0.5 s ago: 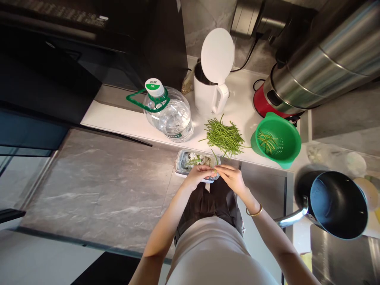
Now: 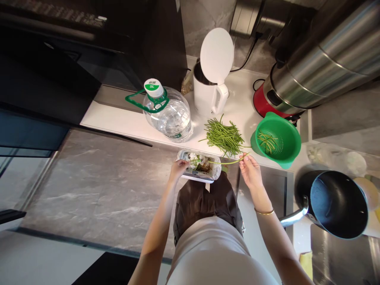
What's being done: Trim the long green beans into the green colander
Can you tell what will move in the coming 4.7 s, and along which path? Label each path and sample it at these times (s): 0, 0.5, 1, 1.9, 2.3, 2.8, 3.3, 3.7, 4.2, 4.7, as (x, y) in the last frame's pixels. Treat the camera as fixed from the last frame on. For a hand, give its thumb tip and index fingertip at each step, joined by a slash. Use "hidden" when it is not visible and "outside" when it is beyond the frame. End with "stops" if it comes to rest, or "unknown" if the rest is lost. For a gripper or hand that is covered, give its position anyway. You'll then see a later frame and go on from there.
long green bean: (228, 163) (222, 165) (218, 165) (228, 152) (225, 158) (223, 162) (232, 162) (245, 159) (230, 163) (224, 163)
left hand: (191, 162)/(188, 166) (196, 169)/(197, 168) (202, 157)/(207, 159) (210, 159)/(211, 156) (210, 159)/(211, 157) (212, 159)/(212, 158) (208, 163)/(209, 163) (195, 165)/(195, 163) (220, 170)/(223, 165) (219, 168)/(223, 164)
right hand: (244, 157)/(244, 156) (238, 160)/(239, 158) (235, 159)/(234, 156) (246, 156)/(248, 152) (234, 165)/(234, 159) (224, 166)/(221, 163) (236, 157)/(233, 157) (255, 154)/(254, 152) (244, 156)/(241, 155) (233, 160)/(229, 156)

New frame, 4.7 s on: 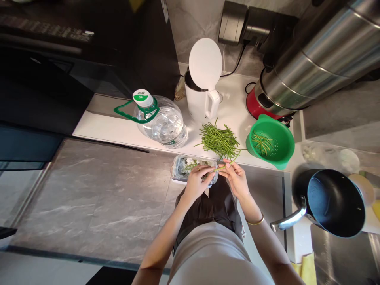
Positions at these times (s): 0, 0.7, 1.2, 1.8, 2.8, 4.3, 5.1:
long green bean: (218, 169) (221, 166) (220, 169) (215, 179) (219, 173) (212, 174) (269, 148)
left hand: (214, 173)/(218, 169) (213, 174)/(215, 177) (213, 178)/(217, 176) (200, 167)/(203, 167) (198, 170)/(196, 170) (213, 177)/(213, 176) (195, 171)/(192, 174)
right hand: (227, 165)/(224, 161) (221, 167)/(219, 162) (224, 162)/(221, 160) (214, 176)/(208, 172) (220, 172)/(214, 167) (218, 178)/(212, 174) (277, 149)/(275, 149)

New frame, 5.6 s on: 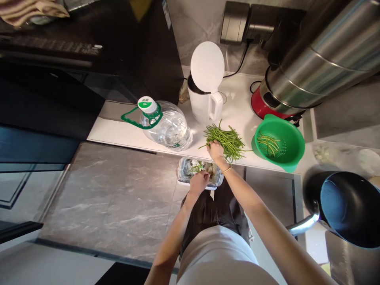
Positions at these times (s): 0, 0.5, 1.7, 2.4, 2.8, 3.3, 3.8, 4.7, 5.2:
long green bean: (207, 145) (231, 127) (217, 173) (213, 173) (220, 179) (242, 164) (229, 169) (217, 176) (216, 180)
left hand: (208, 175)/(208, 177) (219, 170)/(221, 167) (215, 175)/(217, 173) (208, 175)/(210, 171) (214, 181)/(216, 177) (202, 186)/(204, 184) (200, 175)/(200, 172) (218, 178)/(217, 177) (214, 176)/(214, 177)
right hand: (208, 145)/(208, 144) (230, 130)/(228, 131) (219, 177)/(213, 176) (217, 175)/(213, 171) (222, 168)/(222, 165) (257, 155)/(263, 152) (237, 163)/(236, 161) (221, 180)/(217, 177) (225, 174)/(225, 171)

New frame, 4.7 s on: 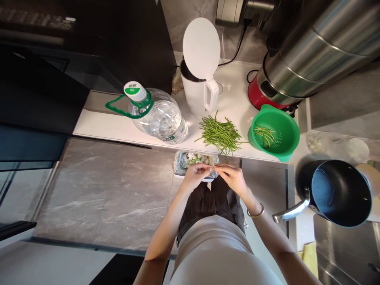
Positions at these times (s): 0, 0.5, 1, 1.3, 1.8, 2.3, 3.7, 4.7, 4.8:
long green bean: (214, 168) (213, 171) (239, 153) (238, 148) (218, 162) (221, 161) (240, 157) (264, 147) (279, 143)
left hand: (215, 170)/(213, 168) (211, 168)/(210, 169) (187, 165)/(188, 166) (191, 165)/(193, 166) (203, 163)/(204, 163) (221, 166)/(222, 166) (211, 164)/(213, 162) (204, 162)/(205, 164) (203, 164)/(202, 166)
right hand: (218, 172)/(214, 169) (222, 165)/(222, 162) (254, 150)/(255, 149) (247, 151)/(247, 150) (234, 160)/(235, 158) (226, 168)/(221, 163) (256, 155)/(260, 154) (264, 149)/(267, 146) (285, 139)/(285, 137)

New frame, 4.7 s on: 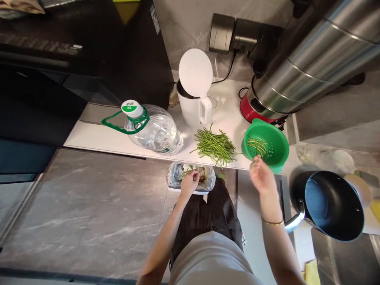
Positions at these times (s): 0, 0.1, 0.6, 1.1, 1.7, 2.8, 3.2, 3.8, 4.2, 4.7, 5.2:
long green bean: (255, 159) (269, 155) hidden hidden hidden hidden hidden hidden hidden hidden hidden
long green bean: hidden hidden (205, 153) (208, 146) (206, 166) (236, 169) (218, 174) (216, 183) (207, 179) (214, 177) (224, 169)
left hand: (198, 174)/(200, 176) (197, 176)/(196, 178) (200, 176)/(200, 175) (205, 165)/(206, 165) (204, 167)/(205, 167) (180, 175)/(181, 178) (195, 172)/(197, 170) (208, 176)/(210, 175) (205, 179)/(206, 180) (199, 176)/(199, 178) (191, 178)/(191, 179)
right hand: (256, 161)/(259, 158) (275, 151)/(275, 149) (205, 155)/(205, 154) (210, 144)/(209, 142) (210, 171)/(205, 169) (250, 159)/(249, 158) (221, 170)/(221, 167) (214, 179)/(210, 174) (213, 184)/(205, 179) (223, 171)/(221, 168) (234, 167)/(235, 165)

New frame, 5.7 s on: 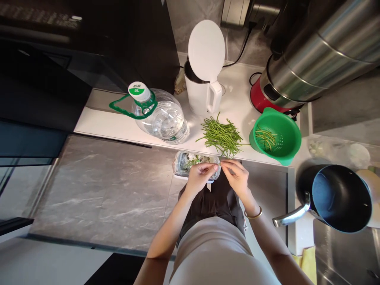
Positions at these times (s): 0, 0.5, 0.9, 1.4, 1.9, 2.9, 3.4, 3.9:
long green bean: (220, 162) (220, 168) (236, 158) (228, 160) (216, 171) (219, 176) (246, 155) hidden
left hand: (218, 167)/(219, 168) (216, 168)/(216, 169) (195, 162)/(195, 166) (206, 161)/(210, 156) (209, 162)/(211, 162) (190, 160)/(191, 160) (199, 173)/(198, 169) (209, 166)/(210, 164)
right hand: (223, 167)/(220, 164) (221, 172)/(224, 170) (252, 156)/(255, 155) (245, 157)/(247, 154) (223, 175)/(224, 172) (218, 175)/(216, 172) (251, 155)/(252, 153) (221, 150)/(223, 147)

